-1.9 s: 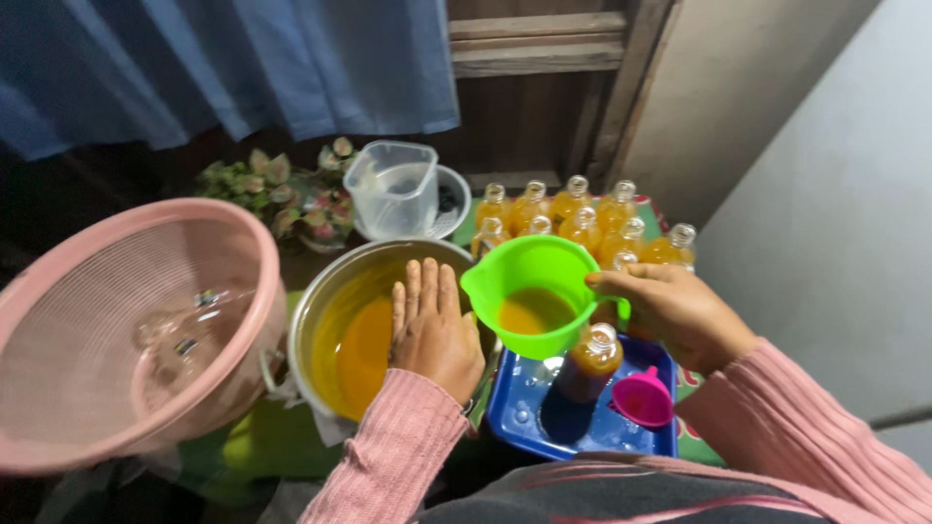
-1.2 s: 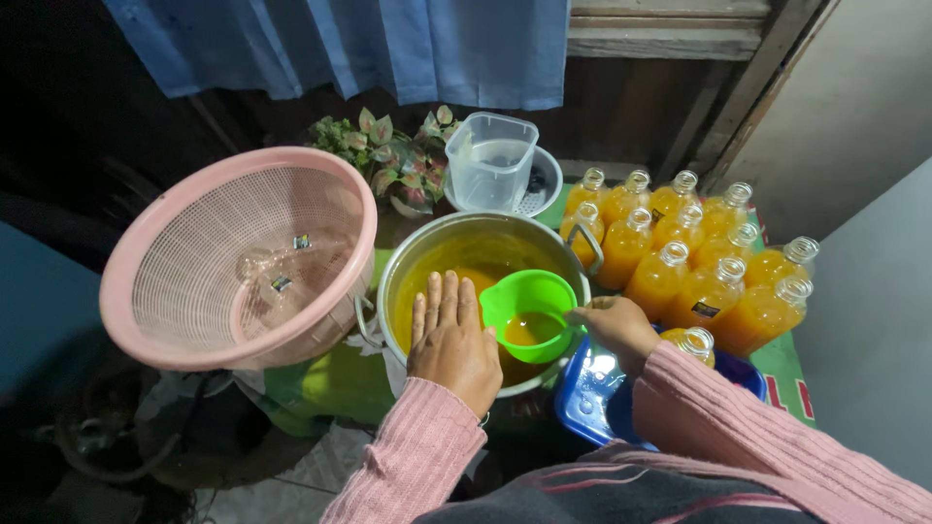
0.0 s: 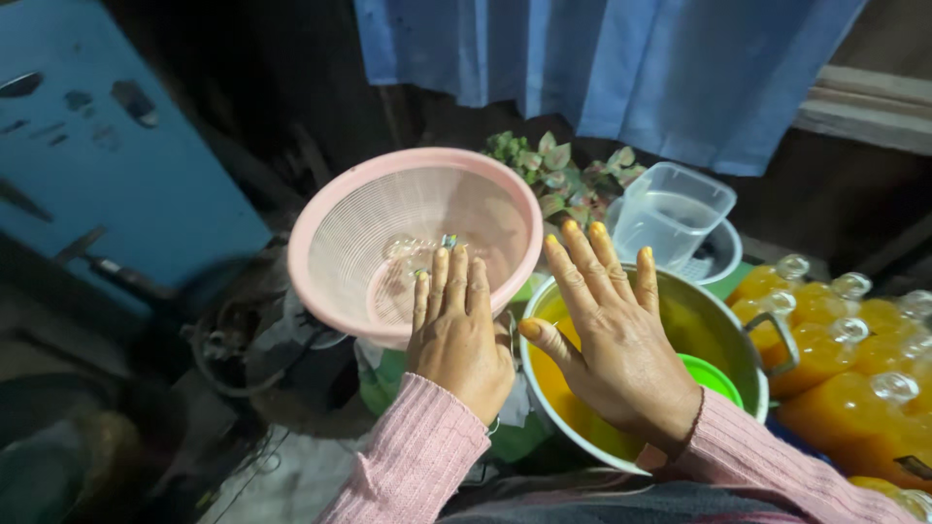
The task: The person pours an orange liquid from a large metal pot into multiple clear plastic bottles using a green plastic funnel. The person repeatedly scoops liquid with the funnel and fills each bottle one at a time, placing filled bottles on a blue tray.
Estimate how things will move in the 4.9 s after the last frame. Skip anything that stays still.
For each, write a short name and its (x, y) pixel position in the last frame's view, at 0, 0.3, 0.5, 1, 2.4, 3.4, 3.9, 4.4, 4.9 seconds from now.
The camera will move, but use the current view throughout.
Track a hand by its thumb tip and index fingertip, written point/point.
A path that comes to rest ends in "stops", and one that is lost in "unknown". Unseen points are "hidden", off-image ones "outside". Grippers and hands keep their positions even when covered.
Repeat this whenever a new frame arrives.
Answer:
clear plastic bottle with label: (435, 245) (435, 245) (435, 245) (435, 245) (447, 243) (633, 231) (912, 462) (840, 471) (782, 466)
left hand: (492, 324)/(470, 253) (482, 325)/(452, 267) (463, 292)/(438, 237) (421, 223)/(413, 187) (425, 234)/(412, 232) (651, 293)/(647, 189) (852, 379)/(850, 286) (815, 395)/(828, 309) (793, 372)/(789, 299)
right hand: (530, 327)/(554, 237) (507, 320)/(527, 235) (488, 285)/(510, 211) (442, 222)/(474, 182) (479, 245)/(491, 245) (637, 220)/(674, 167) outside (853, 467)/(880, 437) (799, 458)/(812, 430)

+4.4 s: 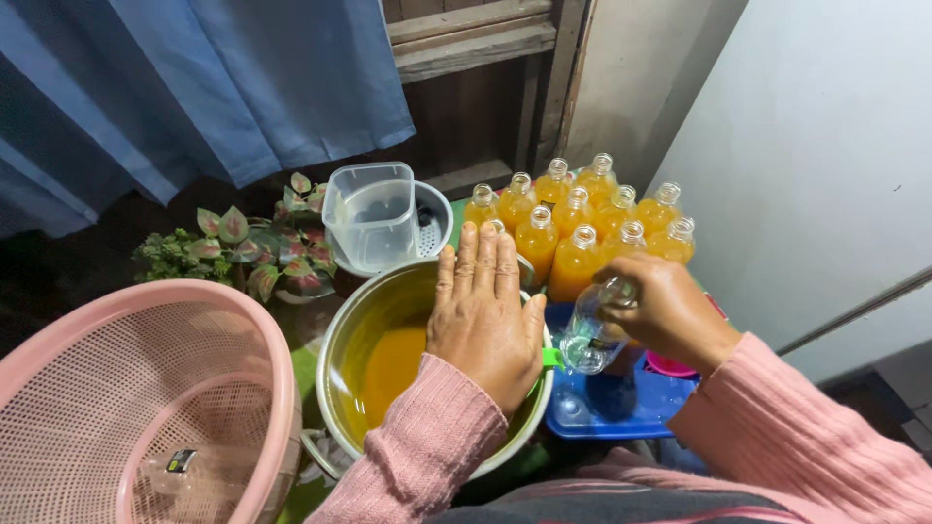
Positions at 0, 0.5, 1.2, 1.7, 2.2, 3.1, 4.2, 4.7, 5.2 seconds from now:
green plastic measuring cup: (545, 360) (545, 360) (545, 360) (545, 360) (503, 365) (451, 343) (447, 345) (423, 405) (491, 316)
clear plastic bottle with label: (597, 323) (577, 335) stops
left hand: (540, 301)/(500, 231) (522, 287)/(481, 233) (498, 275)/(443, 225) (421, 305)/(368, 256) (388, 324)/(348, 277) (364, 342)/(327, 295) (360, 358)/(326, 310) (357, 352)/(324, 305) (409, 309)/(374, 261)
right hand: (602, 309)/(599, 275) (582, 317)/(574, 292) (523, 279)/(534, 188) (481, 320)/(477, 252) (534, 354)/(545, 330) (476, 326)/(487, 306) (475, 363)/(480, 356) (460, 387)/(464, 379) (545, 290)/(547, 294)

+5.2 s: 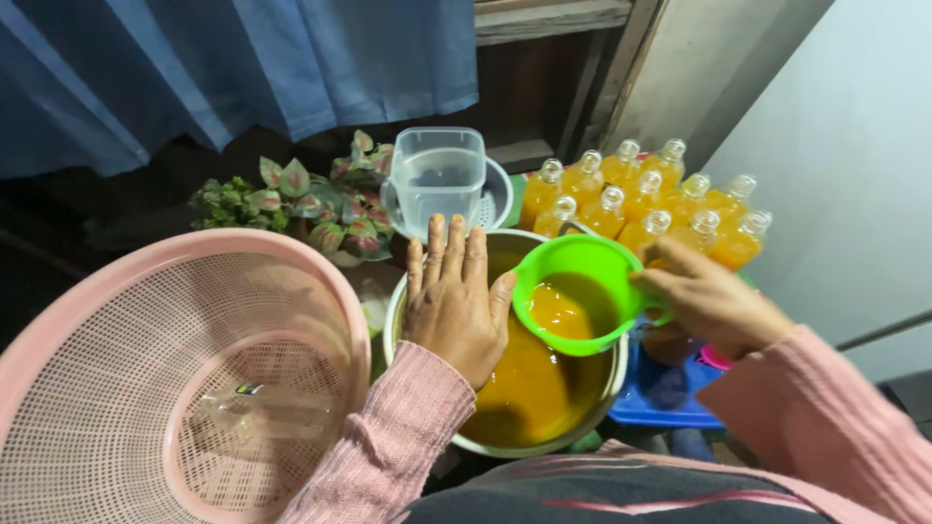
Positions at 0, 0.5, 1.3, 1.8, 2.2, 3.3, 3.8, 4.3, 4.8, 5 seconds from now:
green plastic measuring cup: (578, 294) (764, 252) (779, 253) (769, 247) stops
left hand: (508, 279)/(471, 225) (622, 265)/(576, 211) (665, 282)/(619, 232) (660, 274)/(616, 223) stops
right hand: (635, 273)/(632, 277) (839, 222)/(831, 221) (837, 217)/(829, 224) (821, 212)/(815, 212) (823, 218)/(819, 211) (805, 222)/(808, 213) stops

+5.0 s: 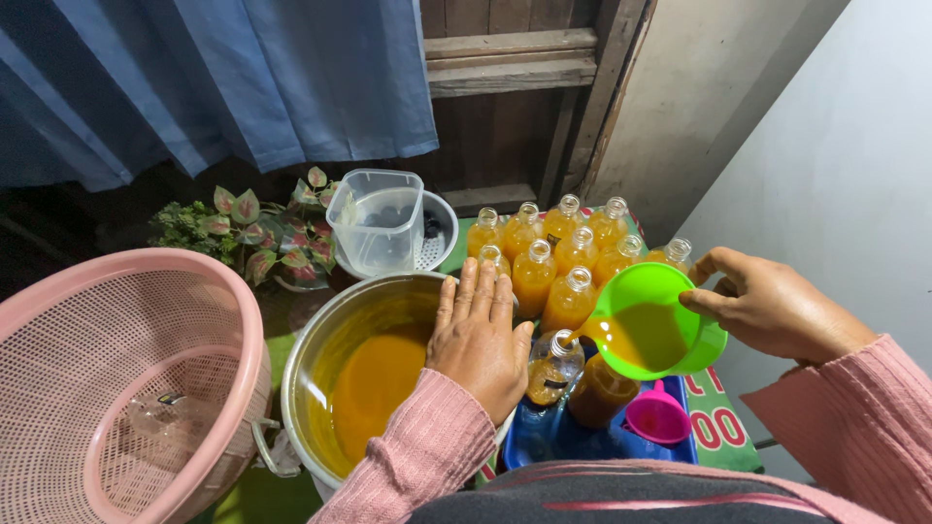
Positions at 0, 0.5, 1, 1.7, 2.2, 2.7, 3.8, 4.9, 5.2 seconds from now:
green plastic measuring cup: (655, 320) (651, 317) (649, 317) (650, 315) (646, 316) (639, 317) (625, 317) (639, 304) (635, 283)
right hand: (679, 296)/(697, 285) (675, 293)/(693, 280) (670, 293)/(687, 277) (667, 292)/(685, 274) (662, 293)/(680, 271) (651, 297)/(668, 271) (635, 305)/(647, 279) (669, 317)/(686, 273) (687, 283)/(701, 290)

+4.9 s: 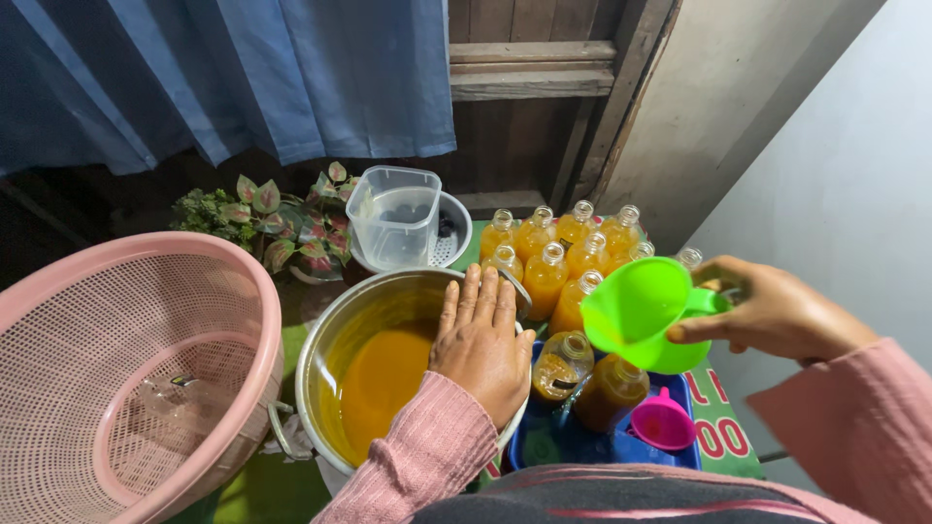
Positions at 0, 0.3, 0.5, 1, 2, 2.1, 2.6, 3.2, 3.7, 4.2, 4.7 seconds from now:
green plastic measuring cup: (645, 313) (643, 292) (595, 269) (441, 367) (441, 371) (430, 381) (391, 411) (533, 329) (676, 332) (675, 348) (661, 344)
left hand: (529, 335)/(502, 280) (523, 333)/(494, 280) (484, 324)/(452, 273) (368, 336)/(337, 289) (356, 358)/(344, 313) (356, 357)/(343, 313) (354, 344)/(340, 301) (413, 315)/(398, 267) (511, 314)/(488, 267) (526, 327)/(502, 280) (523, 330)/(501, 286)
right hand: (675, 326)/(692, 285) (694, 294)/(707, 302) (650, 276)/(647, 293) (456, 374)/(473, 362) (448, 405)/(459, 392) (439, 416)/(449, 403) (427, 415)/(434, 427) (597, 351)/(596, 361) (751, 339)/(750, 356) (741, 351)/(750, 372) (717, 345)/(737, 360)

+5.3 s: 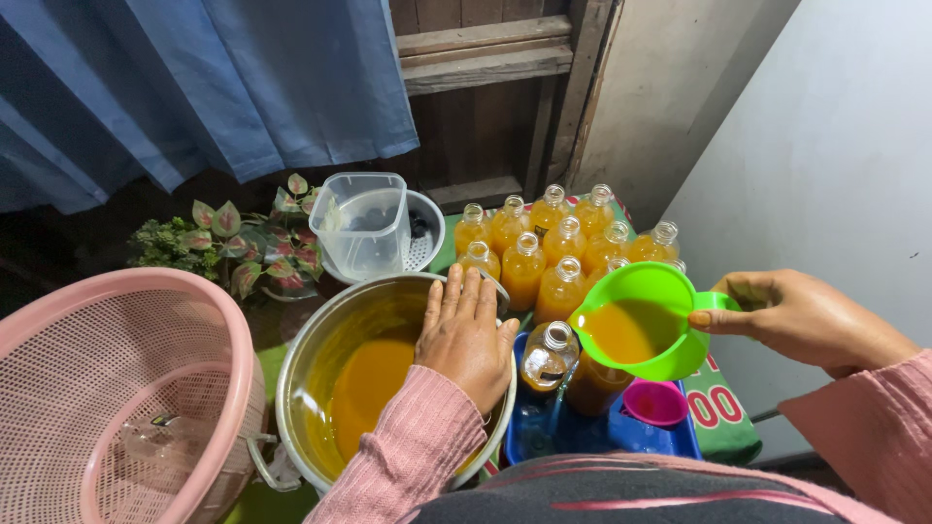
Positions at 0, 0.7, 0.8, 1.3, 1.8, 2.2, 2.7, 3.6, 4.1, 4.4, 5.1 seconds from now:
right hand: (688, 317)/(717, 327) (684, 315)/(722, 326) (686, 314)/(723, 324) (686, 314)/(724, 323) (685, 313)/(723, 319) (683, 312)/(724, 318) (681, 311)/(716, 306) (674, 312)/(710, 306) (666, 315)/(702, 297) (657, 315)/(692, 287) (641, 316)/(667, 287)

